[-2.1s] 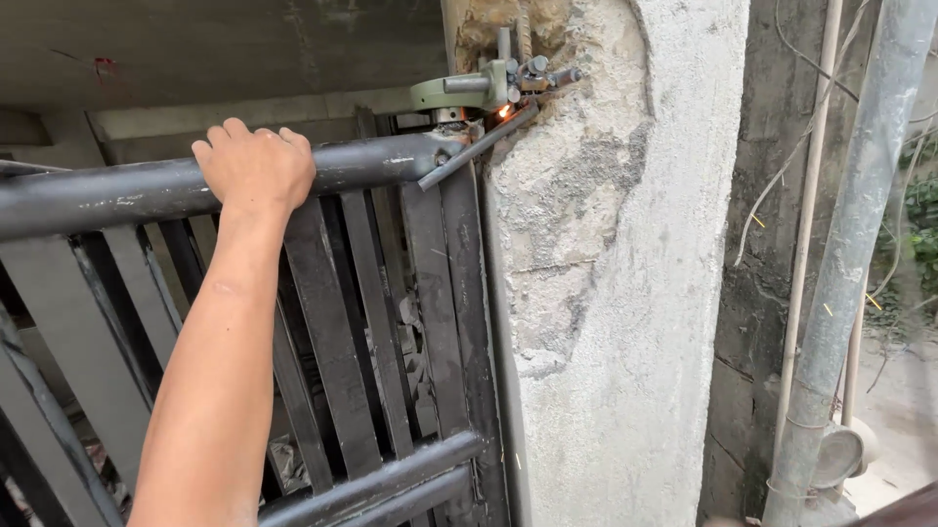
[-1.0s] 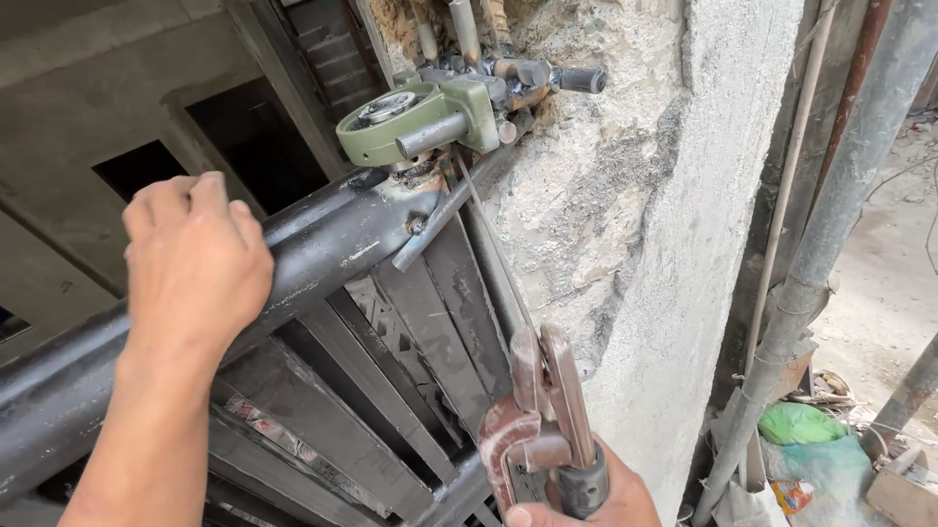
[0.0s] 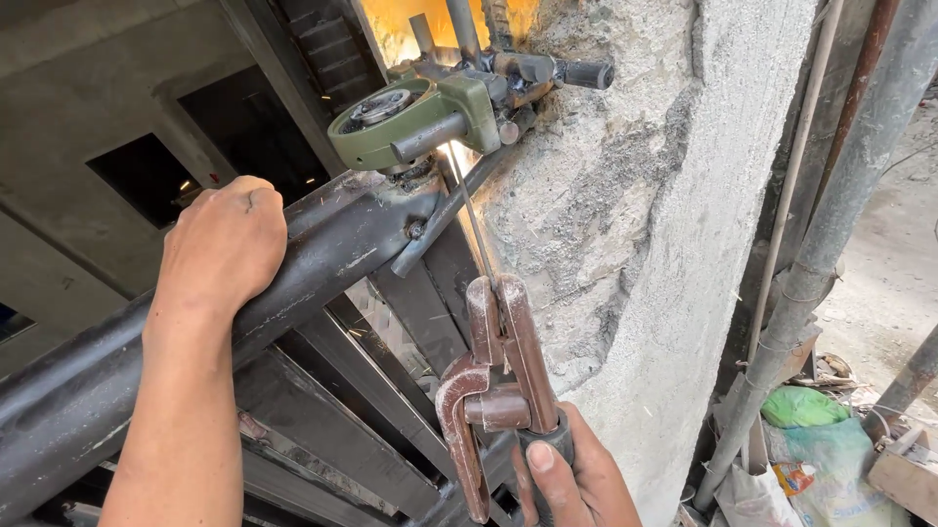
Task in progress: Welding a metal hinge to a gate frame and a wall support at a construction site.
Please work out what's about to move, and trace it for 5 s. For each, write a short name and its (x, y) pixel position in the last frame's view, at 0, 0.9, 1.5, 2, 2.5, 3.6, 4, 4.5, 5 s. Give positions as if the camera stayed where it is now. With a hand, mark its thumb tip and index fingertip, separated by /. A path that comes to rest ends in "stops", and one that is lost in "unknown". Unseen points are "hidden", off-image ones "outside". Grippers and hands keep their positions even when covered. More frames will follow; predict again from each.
brown welding electrode holder with rod: (506, 388) (496, 387) (568, 365) (602, 351) (597, 349) (589, 342) (590, 335) (592, 329) (591, 324)
left hand: (245, 213)/(263, 240) (251, 214)/(253, 240) (254, 217)/(262, 247) (257, 224)/(270, 261) (266, 224)/(273, 264) (265, 223)/(278, 264) stops
right hand: (534, 437)/(502, 426) (522, 438)/(493, 427) (612, 430)/(629, 373) (663, 404)/(669, 342) (663, 409)/(675, 342) (656, 412)/(672, 350) (655, 401)/(675, 350) (657, 398)/(677, 344) (656, 394)/(673, 342)

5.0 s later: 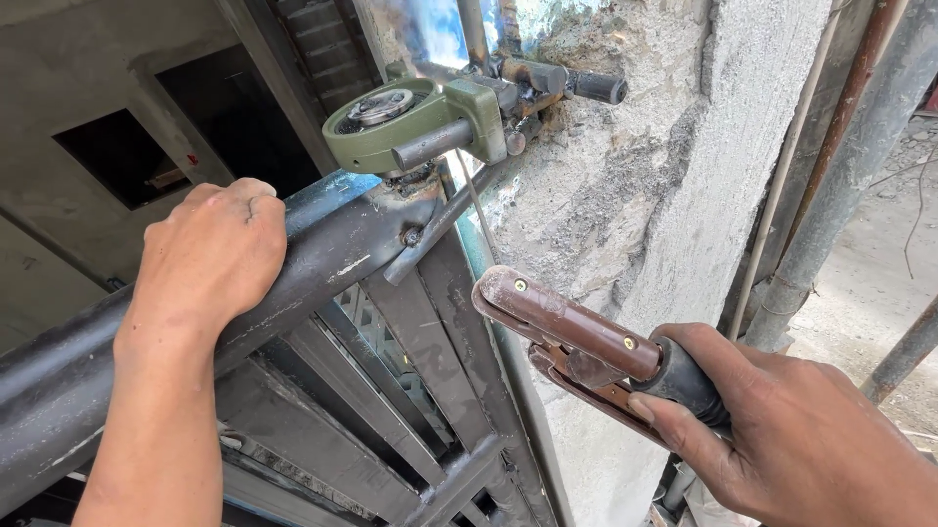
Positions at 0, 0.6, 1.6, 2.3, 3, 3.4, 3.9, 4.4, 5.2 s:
brown welding electrode holder with rod: (580, 335) (576, 330) (571, 323) (571, 320) (566, 316) (560, 311) (663, 455) (598, 396) (560, 308)
left hand: (239, 218)/(259, 257) (244, 212)/(258, 255) (240, 219)/(270, 251) (244, 215)/(262, 253) (237, 215)/(259, 258) (235, 221)/(256, 260) (243, 216)/(277, 238) (237, 211)/(277, 231) (241, 216)/(264, 253)
right hand: (643, 409)/(661, 357) (638, 401)/(645, 348) (628, 396)/(653, 352) (627, 393)/(652, 349) (624, 390)/(639, 341) (619, 383)/(637, 336) (737, 497)/(721, 439) (659, 461)/(666, 397) (609, 372)/(619, 332)

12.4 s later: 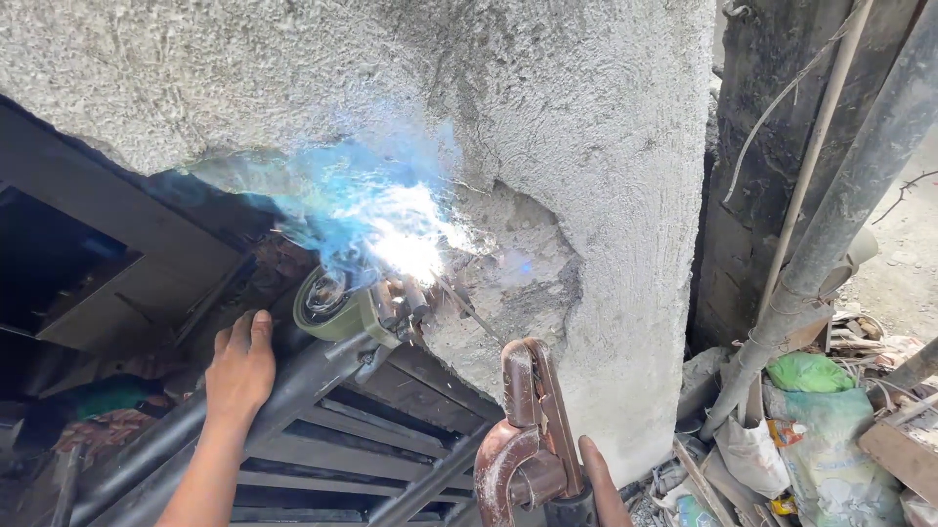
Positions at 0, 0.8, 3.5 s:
brown welding electrode holder with rod: hidden (526, 429) (507, 410)
left hand: (259, 312)/(260, 313) (258, 317)/(265, 316) (255, 336)/(262, 322)

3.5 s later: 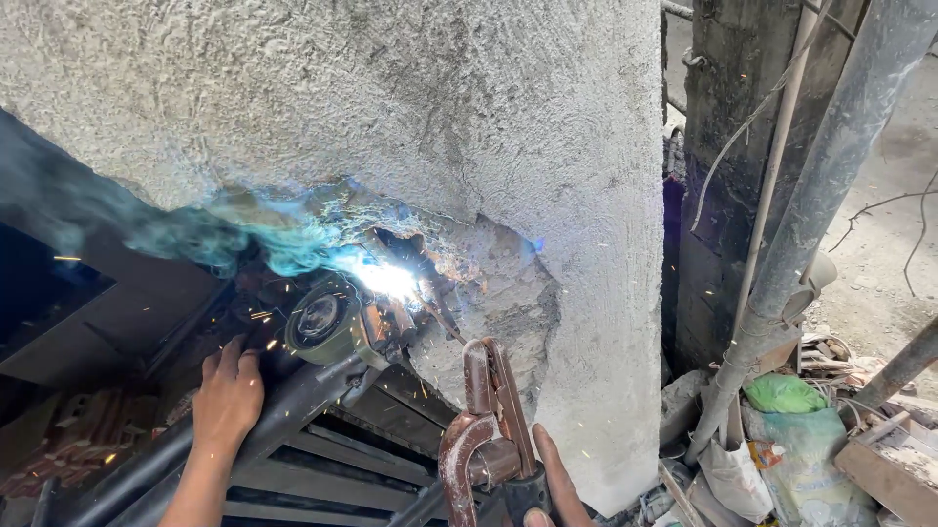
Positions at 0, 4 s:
brown welding electrode holder with rod: (492, 425) (478, 411)
left hand: (245, 357)/(251, 343) (251, 368)/(259, 368)
right hand: (538, 493)/(541, 431) (515, 479)/(517, 416)

